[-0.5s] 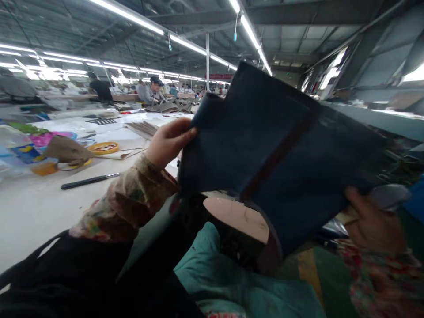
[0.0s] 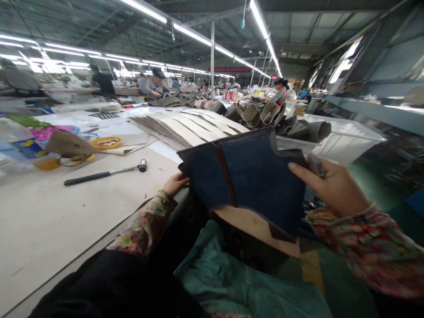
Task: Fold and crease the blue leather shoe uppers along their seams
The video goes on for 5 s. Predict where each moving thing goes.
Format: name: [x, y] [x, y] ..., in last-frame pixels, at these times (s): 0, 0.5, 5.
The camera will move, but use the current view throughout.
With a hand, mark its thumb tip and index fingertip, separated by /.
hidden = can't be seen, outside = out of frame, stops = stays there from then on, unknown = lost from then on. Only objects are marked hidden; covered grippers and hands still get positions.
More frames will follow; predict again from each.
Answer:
blue leather shoe upper: [244, 181] [260, 237] [260, 228]
small grey creasing tool: [315, 164] [327, 248] [333, 301]
left hand: [193, 179]/[192, 175] [218, 217]/[219, 213] [298, 267]/[309, 260]
right hand: [291, 169]/[300, 176] [319, 249]/[321, 251] [319, 296]/[320, 271]

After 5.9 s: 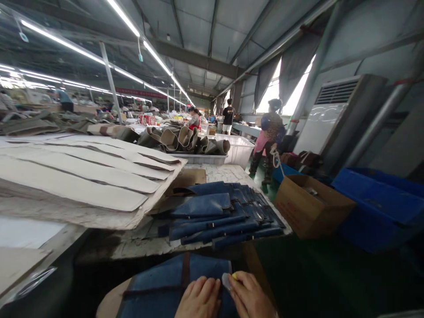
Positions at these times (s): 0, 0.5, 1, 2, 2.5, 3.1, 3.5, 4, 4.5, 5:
blue leather shoe upper: [179, 281] [173, 282] [177, 278] [182, 311] [184, 304] [182, 309] [177, 310] [169, 313] [180, 303] outside
small grey creasing tool: [228, 282] [208, 286] [192, 289] [192, 294] [188, 294] [190, 283] [186, 294] [159, 296] [126, 301] [175, 309]
left hand: [216, 299]/[220, 282] [191, 303]/[200, 287] [178, 305]/[186, 286] outside/[176, 296] [178, 315]/[185, 296] [172, 315]/[180, 294] outside/[173, 293] outside/[156, 296] outside/[120, 302] outside/[127, 303]
right hand: [234, 292]/[224, 276] [215, 294]/[208, 281] [197, 294]/[189, 283] [198, 302]/[192, 292] [196, 300]/[189, 294] [196, 292]/[188, 282] [194, 302]/[185, 294] [164, 305]/[156, 299] [131, 309]/[121, 305] outside/[176, 313]

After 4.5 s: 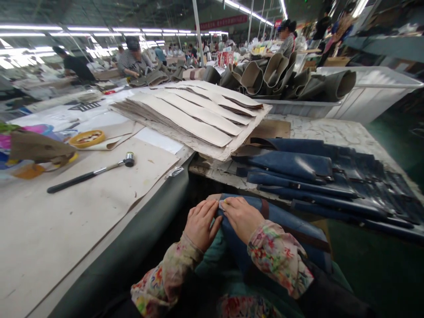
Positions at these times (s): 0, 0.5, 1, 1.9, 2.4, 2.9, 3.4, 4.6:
blue leather shoe upper: [265, 231] [258, 245] [267, 243] stops
small mallet with black handle: [94, 173] [94, 173] [94, 173] [94, 173] [130, 185] [172, 199] [220, 215] [231, 225]
small grey creasing tool: [223, 205] [261, 233] [295, 247] [321, 248] [320, 249] [320, 250] [322, 250] [321, 254]
left hand: [219, 218]/[219, 204] [222, 222]/[223, 207] [221, 220]/[223, 207] [195, 204]/[197, 193] unknown
right hand: [226, 212]/[220, 205] [272, 255]/[262, 236] [304, 265]/[294, 245] [327, 274]/[319, 248] unknown

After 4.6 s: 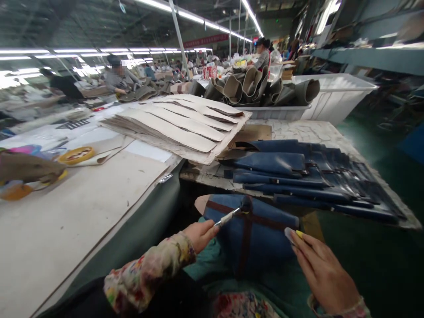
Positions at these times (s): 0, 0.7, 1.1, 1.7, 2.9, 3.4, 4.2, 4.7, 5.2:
blue leather shoe upper: [248, 230] [248, 229] [250, 219] [236, 205] hidden hidden hidden hidden hidden
blue leather shoe upper: [270, 163] [270, 163] [270, 163] [270, 163] [270, 163] [270, 163] [266, 141] [256, 154] [263, 151]
small mallet with black handle: [220, 223] [114, 195] [118, 191] stops
small grey creasing tool: [291, 234] [314, 236] [307, 244] [318, 193] hidden hidden [308, 112] [275, 109] [379, 185]
left hand: [218, 228]/[213, 237] [144, 186]/[145, 178] [240, 237]/[239, 206] [192, 190]/[197, 172] [216, 194]/[218, 191] [216, 197]/[218, 191] [216, 198]/[218, 193] [259, 180]/[234, 145] [233, 116]/[232, 118]
right hand: [295, 253]/[290, 231] [301, 241]/[295, 239] [289, 239]/[287, 237] [277, 194]/[276, 183] unknown

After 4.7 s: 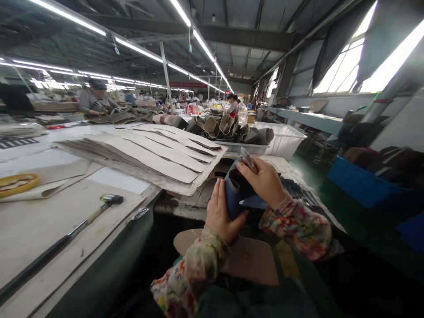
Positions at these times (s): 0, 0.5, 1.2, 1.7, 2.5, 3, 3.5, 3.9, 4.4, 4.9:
blue leather shoe upper: [237, 190] [244, 190] [214, 176] [209, 211] [236, 277] [229, 266] [229, 266] [229, 263] stops
small grey creasing tool: [248, 160] [317, 211] hidden hidden [286, 253] [295, 285] [296, 290] [297, 288] [279, 255] [259, 252]
left hand: [240, 211]/[219, 181] [219, 161]/[217, 160] [157, 152]/[157, 149] [144, 225]/[145, 215] [205, 239]/[211, 227] [256, 267]/[264, 252] [256, 269]/[264, 254] [267, 267]/[269, 256] [275, 274]/[273, 256] [253, 265]/[255, 251]
right hand: [239, 165]/[242, 169] [294, 223]/[292, 216] [267, 200]/[271, 201] unknown

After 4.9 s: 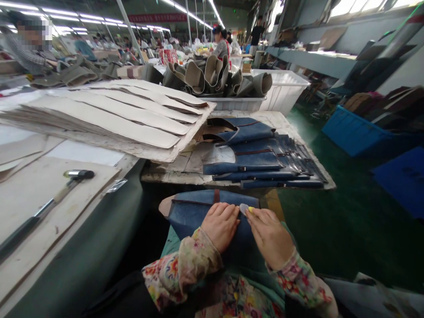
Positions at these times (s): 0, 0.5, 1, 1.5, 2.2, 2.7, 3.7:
small grey creasing tool: [245, 209] [221, 209] [223, 212] [219, 210] [220, 201] [196, 206] [219, 211]
left hand: [238, 221]/[241, 209] [208, 221]/[214, 209] [210, 216]/[212, 210] [209, 220]/[215, 211] [200, 219]/[206, 209] [187, 219]/[193, 207] [200, 221]/[203, 208]
right hand: [252, 223]/[244, 211] [227, 219]/[221, 209] [228, 217]/[222, 211] [226, 216]/[219, 211] [226, 208]/[219, 202] [201, 213]/[196, 208] [228, 220]/[220, 213]

